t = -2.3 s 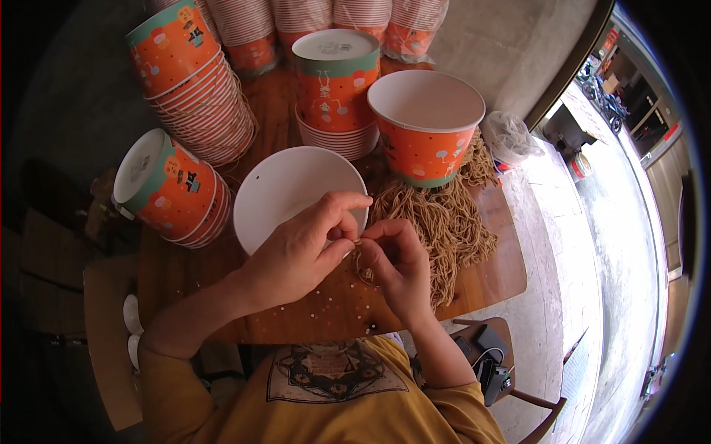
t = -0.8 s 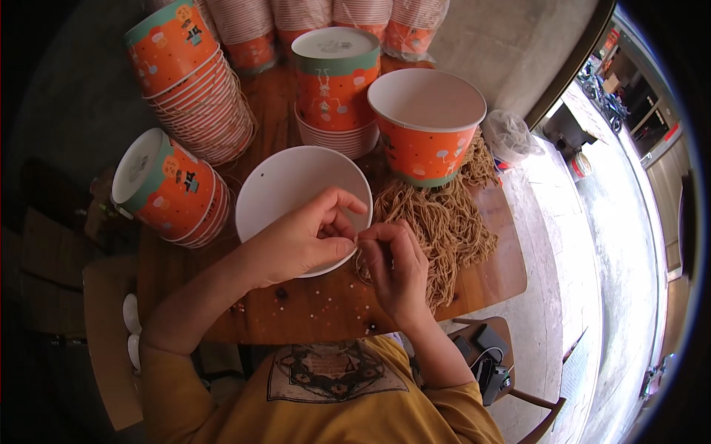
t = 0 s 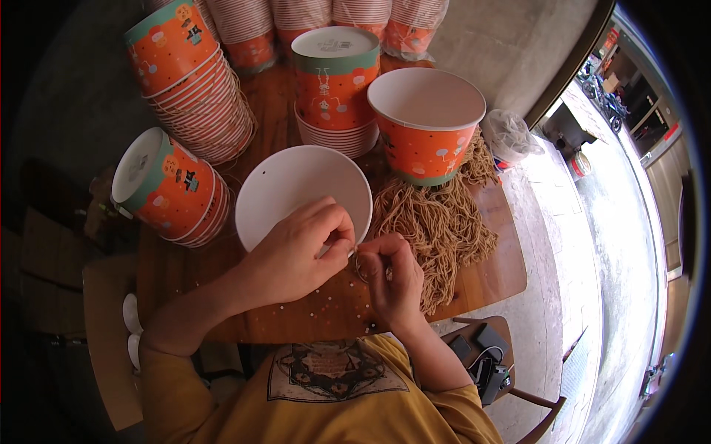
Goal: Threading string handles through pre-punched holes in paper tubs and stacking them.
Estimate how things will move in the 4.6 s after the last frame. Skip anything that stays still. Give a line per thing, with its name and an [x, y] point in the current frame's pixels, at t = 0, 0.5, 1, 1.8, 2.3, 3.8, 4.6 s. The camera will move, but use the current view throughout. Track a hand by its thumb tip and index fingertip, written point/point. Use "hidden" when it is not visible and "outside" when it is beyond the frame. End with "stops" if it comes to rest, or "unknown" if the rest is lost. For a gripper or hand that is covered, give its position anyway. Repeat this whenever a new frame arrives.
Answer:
orange paper tub with green base: [303, 202] [301, 202] [301, 199] [313, 213] [313, 205] [295, 200] [303, 187]
piece of tan twine: [354, 251] [356, 250] [351, 247] [311, 247] [314, 226] [325, 204] [362, 189]
left hand: [345, 247]/[341, 239] [339, 240]/[335, 237] [346, 237]/[340, 230] [287, 273]/[284, 263] [295, 250]/[291, 246] [361, 267]/[351, 241] [348, 237]/[354, 219]
right hand: [363, 254]/[370, 249] [366, 257]/[371, 253] [354, 257]/[358, 247] [323, 227]/[331, 223] [329, 206]/[337, 204] [386, 174]/[357, 172] [361, 243]/[356, 232]

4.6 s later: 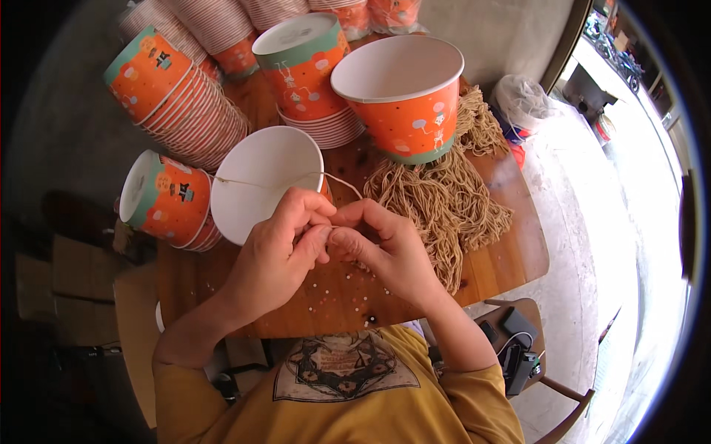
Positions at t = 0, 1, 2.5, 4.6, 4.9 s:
orange paper tub with green base: [270, 185] [270, 199] [268, 209] [280, 198] [283, 199]
piece of tan twine: [333, 178] [314, 189] [309, 196] [342, 206] [344, 210]
left hand: [322, 230]/[326, 211] [284, 229]/[293, 196] [297, 210]/[294, 207] [331, 210]/[342, 199] [339, 216]/[346, 205]
right hand: [337, 235]/[335, 224] [317, 216]/[326, 214] [340, 212]/[345, 194] [355, 220]/[355, 213] [350, 221]/[352, 215]

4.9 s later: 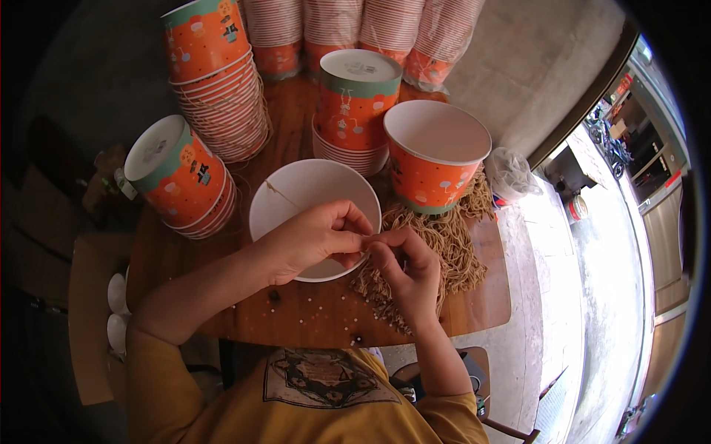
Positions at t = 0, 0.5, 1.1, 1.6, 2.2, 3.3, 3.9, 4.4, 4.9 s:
piece of tan twine: [368, 238] [364, 248] [375, 240] [370, 244] [368, 247] [370, 247] [368, 246] [374, 246] [383, 246]
right hand: [371, 248]/[373, 243] [368, 257]/[372, 249] [388, 248]/[388, 232] [375, 251]/[384, 249] [370, 257]/[380, 256] [377, 254]/[380, 253] [369, 257]/[378, 254] [380, 254]/[386, 251] [383, 256]/[392, 242]

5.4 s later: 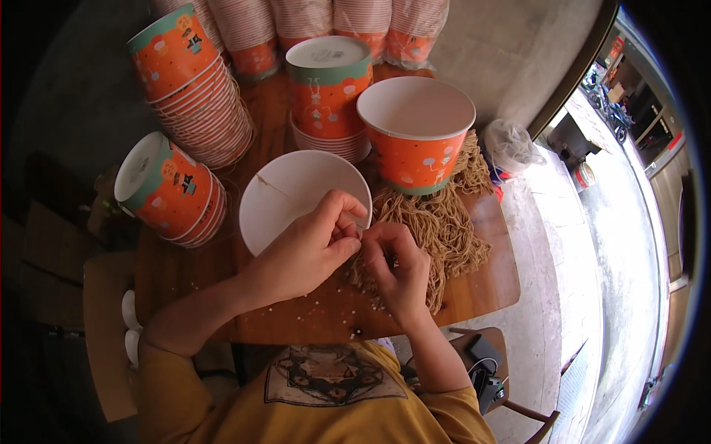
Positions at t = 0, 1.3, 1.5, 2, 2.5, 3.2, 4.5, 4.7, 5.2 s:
orange paper tub with green base: [306, 208] [304, 208] [301, 206] [298, 207] [297, 209] [299, 214] [215, 312] [151, 297] [145, 169]
piece of tan twine: [362, 234] [352, 247] [351, 242] [354, 247] [360, 235] [311, 205] hidden hidden hidden
left hand: [354, 242]/[355, 220] [342, 246]/[339, 244] [336, 241]/[331, 237] [334, 241]/[330, 236] [344, 253]/[336, 237] [304, 262]/[304, 252] [186, 265]/[196, 253] [117, 231]/[123, 202] [96, 234]/[94, 217]
right hand: [365, 245]/[371, 236] [358, 258]/[364, 245] [366, 259]/[369, 250] [363, 266]/[376, 252] [372, 264]/[377, 248] [328, 220]/[322, 209] [290, 291]/[284, 256] [211, 257]/[217, 258] [190, 162]/[196, 177]

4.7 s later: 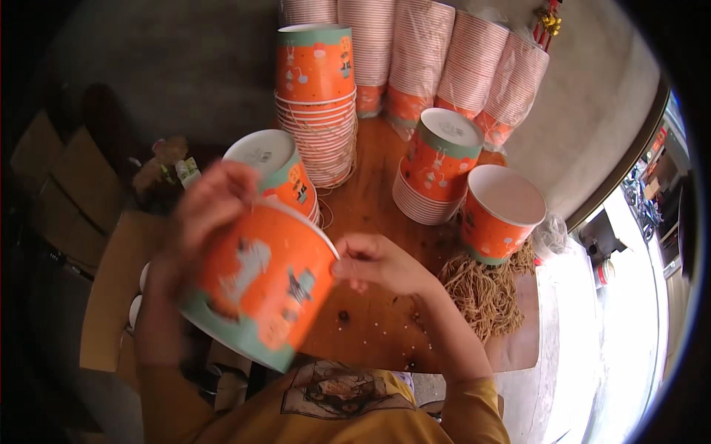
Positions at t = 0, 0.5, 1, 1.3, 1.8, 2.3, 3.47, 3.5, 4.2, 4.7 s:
orange paper tub with green base: [262, 283] [259, 158] [270, 175] stops
orange paper tub with green base: [500, 215] [500, 215] [500, 215] [500, 215] [500, 215] [500, 215] [420, 254] [415, 253] [392, 262] [389, 259]
piece of tan twine: hidden hidden hidden hidden hidden [427, 295] [444, 300] [440, 298] [391, 292] [397, 295]
left hand: [235, 206]/[252, 181] [178, 194]/[180, 177] [401, 255]/[407, 251] [440, 282]/[441, 276] [429, 295]/[424, 293] [421, 292]/[418, 288] [386, 235]/[394, 229] [379, 237]/[386, 231] [401, 262]/[403, 257] [394, 270]/[398, 266]
right hand: [332, 266]/[332, 269] [303, 171]/[303, 186] [461, 277]/[460, 267] [479, 294]/[478, 286] [461, 296]/[464, 290] [432, 310]/[431, 283] [443, 307]/[441, 306] [440, 304]/[438, 304] [396, 301]/[400, 294] [403, 300]/[408, 289]

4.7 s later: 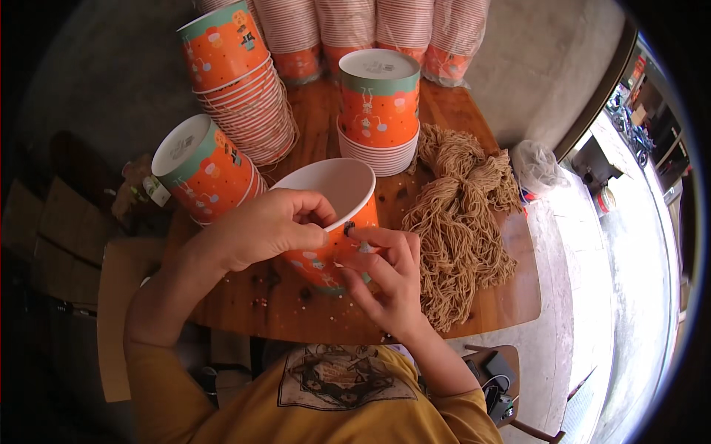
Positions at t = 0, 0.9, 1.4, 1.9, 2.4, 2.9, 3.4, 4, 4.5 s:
piece of tan twine: [339, 265] [355, 254] [361, 258] [363, 259] [386, 279] [376, 279] [370, 269] [372, 253] [372, 252]
left hand: [324, 239]/[334, 232] [339, 262]/[355, 238] [350, 267]/[364, 250] [356, 250]/[361, 250] [372, 286]/[396, 268] [357, 275]/[371, 272] [354, 279]/[362, 254] [358, 269]/[372, 250] [360, 268]/[375, 249]
right hand: [349, 270]/[347, 257] [362, 260]/[365, 269] [367, 263]/[367, 272] [366, 263]/[371, 269] [388, 285]/[390, 289] [380, 286]/[378, 285] [375, 268]/[380, 269] [373, 258]/[379, 257] [371, 259]/[381, 259]

